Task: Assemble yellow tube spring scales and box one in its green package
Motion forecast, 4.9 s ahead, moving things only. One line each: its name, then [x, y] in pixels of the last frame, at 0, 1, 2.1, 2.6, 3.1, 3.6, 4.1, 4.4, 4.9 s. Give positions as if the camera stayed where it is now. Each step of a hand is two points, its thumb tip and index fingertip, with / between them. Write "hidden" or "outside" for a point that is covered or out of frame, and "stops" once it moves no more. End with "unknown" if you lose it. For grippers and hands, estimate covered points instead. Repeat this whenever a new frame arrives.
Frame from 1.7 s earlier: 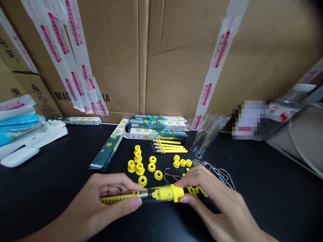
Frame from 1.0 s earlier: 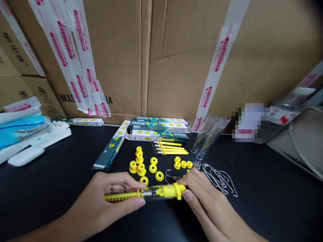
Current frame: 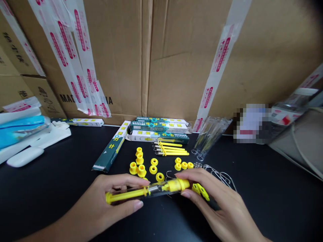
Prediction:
clear tube spring scale with yellow caps: [147, 191] [148, 195] [148, 188] [149, 191] [149, 190] [149, 188] [148, 189] [147, 189] [148, 198]
left hand: [142, 200]/[149, 187] [141, 202]/[151, 192] [141, 195]/[148, 182] [144, 191]/[146, 192] [144, 194]/[145, 194] [143, 187]/[144, 187] [142, 188]/[142, 190] [141, 188]/[141, 190] [144, 203]/[145, 201]
right hand: [184, 189]/[178, 180] [182, 188]/[175, 185] [180, 189]/[178, 181] [181, 189]/[180, 182] [180, 190]/[178, 178] [180, 193]/[177, 182] [178, 194]/[176, 180] [180, 192]/[177, 179] [183, 197]/[179, 187]

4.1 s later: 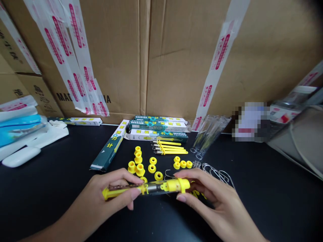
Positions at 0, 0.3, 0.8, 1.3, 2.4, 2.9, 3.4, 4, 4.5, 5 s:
clear tube spring scale with yellow caps: [146, 189] [145, 189] [146, 198] [146, 190] [144, 191] [136, 200] [134, 200] [135, 204] [136, 200] [136, 200]
left hand: [140, 188]/[141, 189] [139, 188]/[140, 189] [142, 202]/[144, 201] [140, 190]/[142, 194] [139, 191]/[140, 191] [116, 179]/[130, 201] [112, 186]/[122, 221] [116, 185]/[122, 229] [117, 182]/[123, 221] [119, 187]/[127, 228]
right hand: [177, 193]/[174, 179] [179, 191]/[175, 178] [182, 196]/[178, 186] [182, 193]/[179, 173] [181, 183]/[180, 176] [179, 186]/[176, 177] [180, 188]/[176, 176] [173, 200]/[174, 181] [173, 190]/[170, 176] [174, 189]/[167, 176]

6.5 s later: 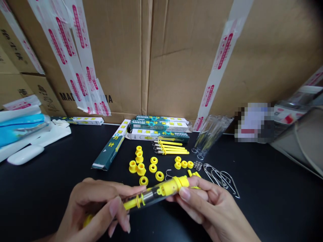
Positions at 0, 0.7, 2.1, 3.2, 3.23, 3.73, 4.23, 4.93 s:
clear tube spring scale with yellow caps: [138, 200] [142, 199] [142, 198] [143, 199] [142, 199] [143, 201] [145, 195] [145, 202]
left hand: [119, 198]/[127, 235] [138, 209]/[131, 234] [135, 200]/[126, 231] [135, 201]/[127, 233] [135, 201]/[127, 233] [136, 199]/[126, 232] [147, 201]/[142, 188] [141, 219]/[147, 185]
right hand: [176, 189]/[175, 188] [180, 183]/[173, 166] [176, 183]/[173, 177] [178, 181]/[176, 163] [178, 181]/[175, 159] [177, 186]/[174, 174] [178, 184]/[173, 168] [180, 187]/[175, 175]

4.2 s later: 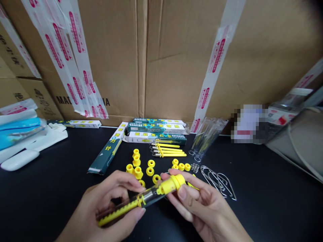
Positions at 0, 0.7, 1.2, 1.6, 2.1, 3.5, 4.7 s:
clear tube spring scale with yellow caps: [141, 200] [140, 207] [155, 202] [178, 177] [177, 172] [177, 168] [171, 173]
left hand: [143, 206]/[138, 192] [137, 225]/[143, 189] [146, 213]/[155, 181] [180, 198]/[183, 183] [204, 174]/[191, 151] [193, 158]/[186, 177] [195, 164]/[187, 177]
right hand: [174, 187]/[169, 171] [175, 191]/[171, 178] [185, 173]/[177, 168] [186, 172]/[180, 148] [185, 168]/[168, 154] [177, 149]/[183, 154] [185, 145]/[174, 135]

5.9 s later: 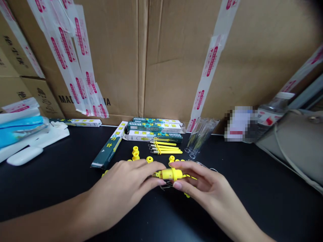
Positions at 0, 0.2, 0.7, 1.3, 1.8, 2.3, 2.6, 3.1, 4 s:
clear tube spring scale with yellow caps: [144, 175] [141, 182] [139, 192] [138, 194] [138, 189] stops
U-shaped metal wire handle: hidden hidden hidden hidden hidden hidden [218, 179] [229, 189] [184, 176]
left hand: [164, 178]/[166, 173] [161, 187]/[163, 176] [159, 199]/[154, 192] [159, 202]/[159, 185] [158, 194]/[158, 182] [158, 192]/[158, 183] [159, 192]/[159, 183] [159, 190]/[158, 181] [160, 189]/[156, 184]
right hand: [171, 183]/[170, 169] [170, 189]/[168, 178] [166, 196]/[165, 190] [167, 196]/[163, 188] [164, 193]/[161, 182] [207, 165]/[206, 168] [212, 171]/[213, 173] [237, 160]/[230, 177] [180, 170]/[183, 176]

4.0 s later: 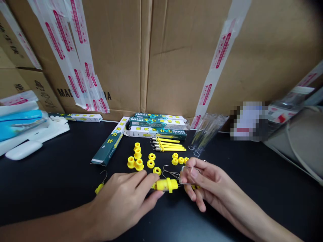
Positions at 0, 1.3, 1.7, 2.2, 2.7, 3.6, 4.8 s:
U-shaped metal wire handle: [190, 175] [196, 178] [202, 178] [191, 183] [191, 182] [181, 196] [175, 192]
left hand: [163, 189]/[159, 182] [165, 198]/[160, 189] [165, 196]/[161, 184] [163, 196]/[159, 186] [164, 196]/[160, 186] [163, 195]/[161, 183] [163, 191]/[162, 181]
right hand: [185, 168]/[188, 174] [173, 197]/[197, 200] [212, 184]/[198, 190] [173, 196]/[175, 183] [172, 194]/[180, 193] [183, 190]/[176, 201] [176, 186]/[169, 183]

